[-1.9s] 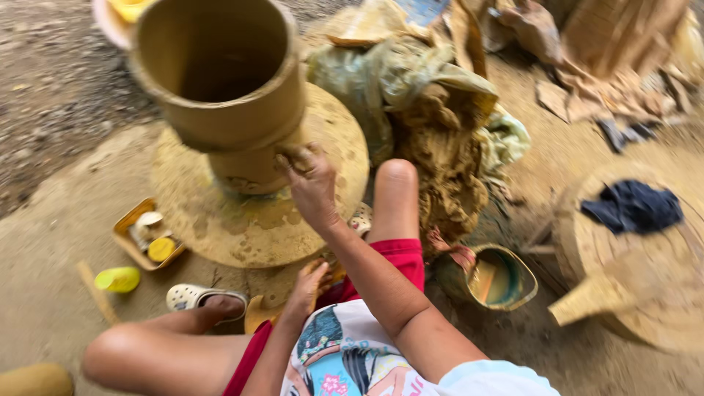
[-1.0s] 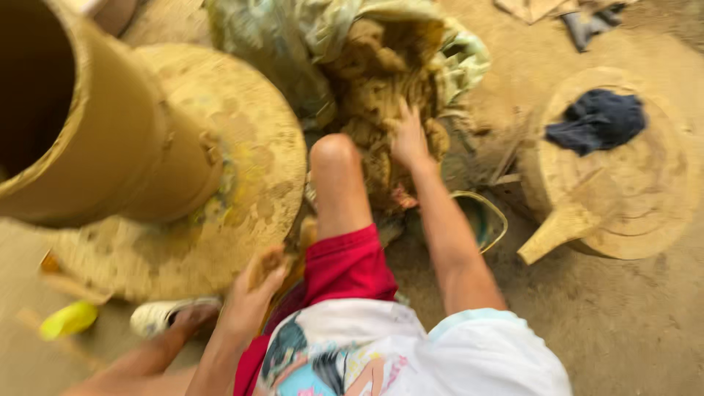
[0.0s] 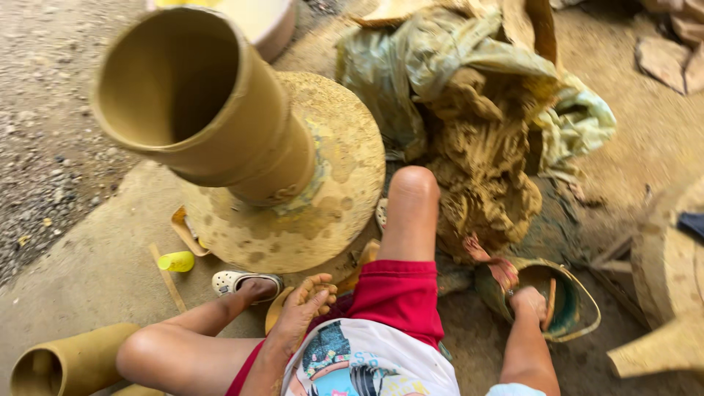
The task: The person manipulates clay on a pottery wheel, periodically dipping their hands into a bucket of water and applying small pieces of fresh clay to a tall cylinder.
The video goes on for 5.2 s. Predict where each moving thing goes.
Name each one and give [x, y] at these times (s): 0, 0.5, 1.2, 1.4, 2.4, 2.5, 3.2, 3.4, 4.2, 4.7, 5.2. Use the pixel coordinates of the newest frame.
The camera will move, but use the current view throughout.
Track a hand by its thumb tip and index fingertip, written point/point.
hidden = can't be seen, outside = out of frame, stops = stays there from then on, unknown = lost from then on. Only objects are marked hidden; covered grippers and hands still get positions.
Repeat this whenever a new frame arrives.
tall clay cylinder: [209, 110] [209, 110] [212, 112] [210, 119] [223, 114] [224, 113] [274, 152] stops
red checked cloth: [493, 264] [493, 264] [493, 264] [493, 264] [493, 264] [493, 264] [493, 264] [493, 264] [513, 262] [535, 299] [516, 292]
left hand: [325, 290]/[329, 278] [287, 259]/[280, 256] [353, 275]/[357, 273] [355, 276]/[358, 270] [356, 276]/[358, 270] [356, 277]/[359, 271] [340, 276]/[343, 269] [311, 286]/[315, 278] [302, 286]/[308, 276] [299, 277]/[306, 261] [339, 315]/[331, 284]
right hand: [514, 289]/[522, 292] [552, 297]/[555, 290] [324, 60]/[314, 66] [318, 77]/[308, 76] [329, 91]/[317, 89] [330, 92]/[319, 89] [342, 135]/[342, 125] [543, 193]/[560, 180] [505, 249]/[506, 232] [541, 289]/[543, 278] [527, 274]/[525, 283]

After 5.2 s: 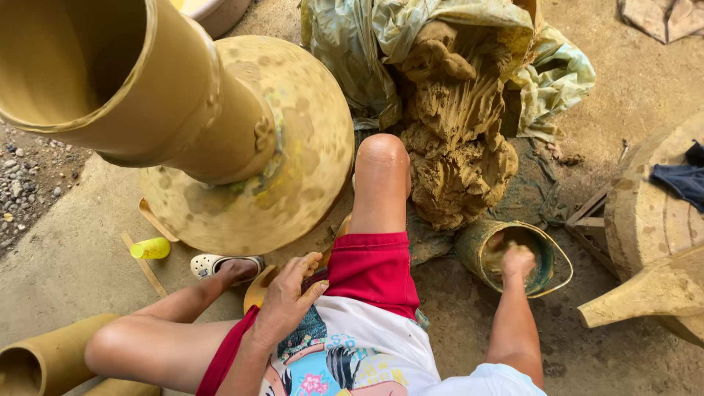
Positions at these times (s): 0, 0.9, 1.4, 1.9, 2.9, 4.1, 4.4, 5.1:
round pottery wheel: [244, 148] [244, 148] [244, 148] [244, 148] [244, 148] [262, 160] [250, 156] [261, 162]
tall clay cylinder: [137, 82] [137, 82] [137, 82] [137, 82] [137, 82] [189, 77] [207, 71] [211, 76]
red checked cloth: [500, 255] [535, 259] [640, 310] [599, 288] [551, 121] [309, 70] [327, 73] [330, 80]
left hand: [325, 283]/[316, 253] [349, 349]/[370, 284] [594, 298]/[634, 279] [624, 299]/[633, 290] [682, 181]/[684, 152] [347, 247]/[352, 241] [310, 240]/[320, 239] [339, 237]/[340, 232]
right hand: [511, 237]/[509, 247] [553, 241]/[551, 242] [586, 280]/[626, 289] [526, 280]/[532, 270] [528, 104]/[514, 100] [315, 55]/[310, 57] [325, 64]/[324, 65] [331, 72]/[328, 73]

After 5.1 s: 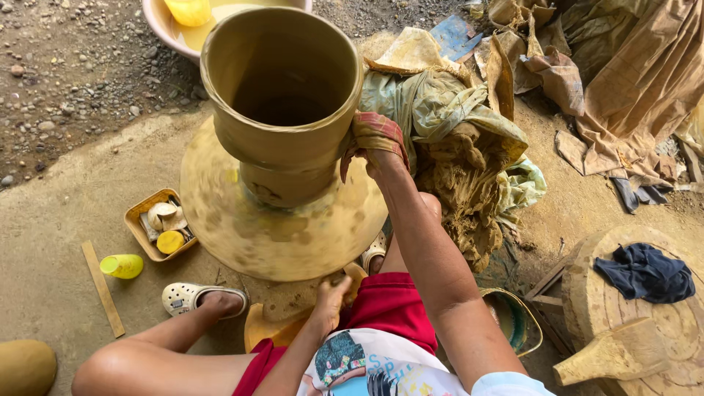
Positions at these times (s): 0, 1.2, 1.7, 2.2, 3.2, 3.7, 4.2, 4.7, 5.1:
left hand: [344, 274]/[339, 270] [195, 208]/[165, 230] [355, 284]/[356, 280] [256, 233]/[252, 229] [349, 287]/[349, 283] [338, 281]/[341, 285] [291, 253]/[284, 260] [350, 284]/[352, 280] [351, 286]/[351, 281]
right hand: [365, 128]/[361, 128] [368, 127]/[363, 129] [361, 126]/[359, 132] [366, 131]/[362, 133] [370, 111]/[368, 108] [365, 112]/[366, 112] [365, 109]/[369, 113] [366, 114]/[370, 115] [367, 115]/[371, 117]

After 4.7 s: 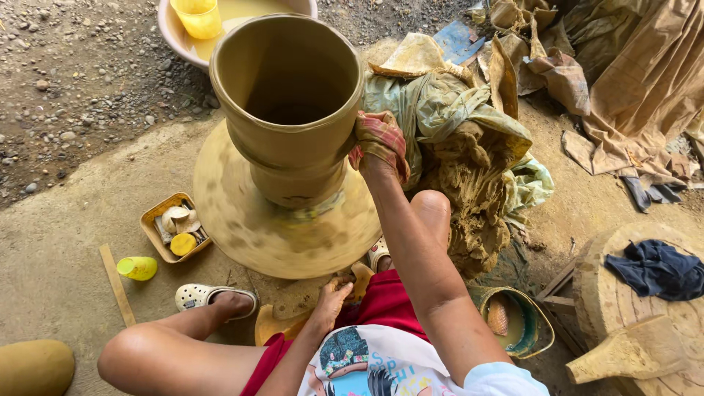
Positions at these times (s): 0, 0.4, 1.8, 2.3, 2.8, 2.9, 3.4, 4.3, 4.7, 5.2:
round pottery wheel: [292, 192] [290, 189] [287, 187] [289, 188] [286, 187] [289, 188] [291, 189] [293, 181] [291, 182] [300, 171]
red checked cloth: [381, 141] [379, 142] [374, 138] [372, 141] [371, 148] [371, 148] [367, 154] [366, 160] [471, 144] [548, 296]
left hand: [351, 284]/[353, 280] [353, 285]/[352, 281] [348, 288]/[348, 285] [350, 285]/[351, 282] [349, 285]/[348, 282] [349, 287]/[349, 284] [352, 286]/[351, 283] [348, 281]/[348, 278] [326, 279]/[325, 270] [206, 239]/[190, 235]
right hand: [363, 113]/[368, 114] [365, 114]/[369, 116] [368, 109]/[370, 111] [367, 112]/[369, 114] [371, 115]/[373, 117] [371, 113]/[373, 115] [370, 120]/[370, 122] [370, 132]/[370, 135] [461, 134]/[457, 133] [520, 277]/[536, 276]

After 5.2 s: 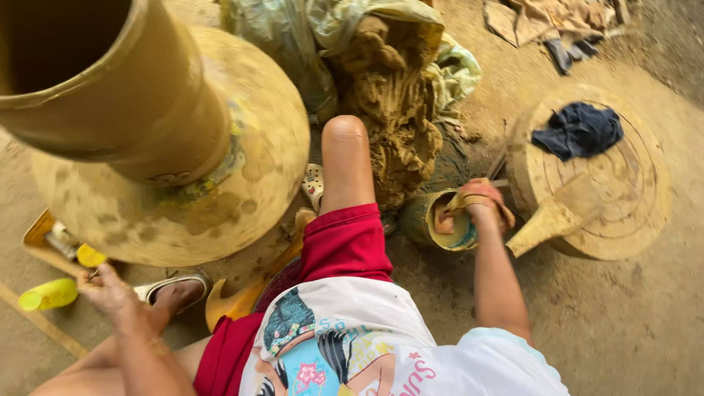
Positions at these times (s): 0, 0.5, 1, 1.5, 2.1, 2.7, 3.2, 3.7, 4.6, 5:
round pottery wheel: [171, 148] [168, 164] [162, 156] [179, 156] [184, 157] [169, 157] [161, 161] stops
red checked cloth: [480, 200] [426, 197] [402, 217] stops
small lump of clay: hidden hidden hidden hidden [368, 95] [439, 113] [210, 222] [201, 266] [202, 280] [201, 273]
left hand: [99, 257]/[76, 260] [75, 256]/[67, 256] [163, 268]/[148, 287] [175, 268]/[152, 277] [169, 255]/[154, 274] [150, 253]/[140, 261] [151, 262]/[113, 271] [225, 270]/[198, 251] [231, 273]/[206, 256] [216, 274]/[196, 255]
right hand: [455, 187]/[469, 181] [407, 210]/[423, 202] [385, 150]/[386, 145] [367, 97]/[363, 80] [373, 116]/[370, 113] [449, 97]/[455, 98] [228, 218]/[239, 203] [228, 257]/[219, 246] [230, 262]/[213, 252] [224, 256]/[217, 248]

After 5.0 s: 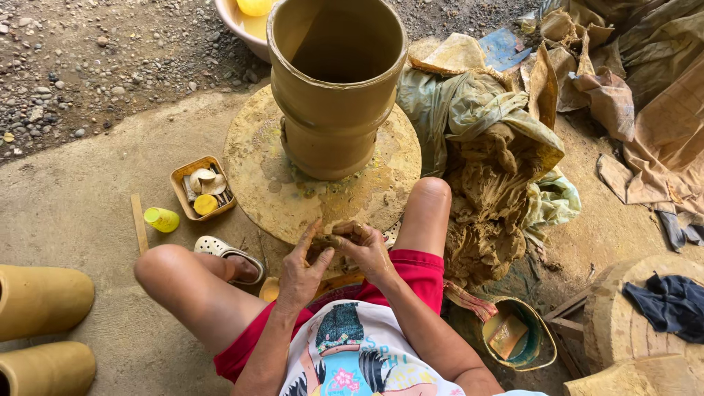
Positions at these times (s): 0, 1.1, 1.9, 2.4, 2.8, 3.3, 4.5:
small lump of clay: [332, 239] [342, 228] [390, 194] [336, 210] [336, 227] [336, 227] [342, 219]
small pinch of clay: hidden hidden [246, 251] [239, 269] [320, 270] [327, 273] [293, 274]
left hand: [326, 251]/[319, 230] [334, 257]/[335, 235] [263, 260]/[256, 246] [252, 268]/[252, 252] [316, 265]/[327, 259] [330, 268]/[334, 260] [287, 260]/[297, 257]
right hand: [337, 241]/[333, 232] [343, 254]/[340, 235] [388, 206]/[386, 197] [333, 210]/[332, 193] [364, 210]/[363, 195] [338, 282]/[331, 263] [350, 226]/[339, 204]

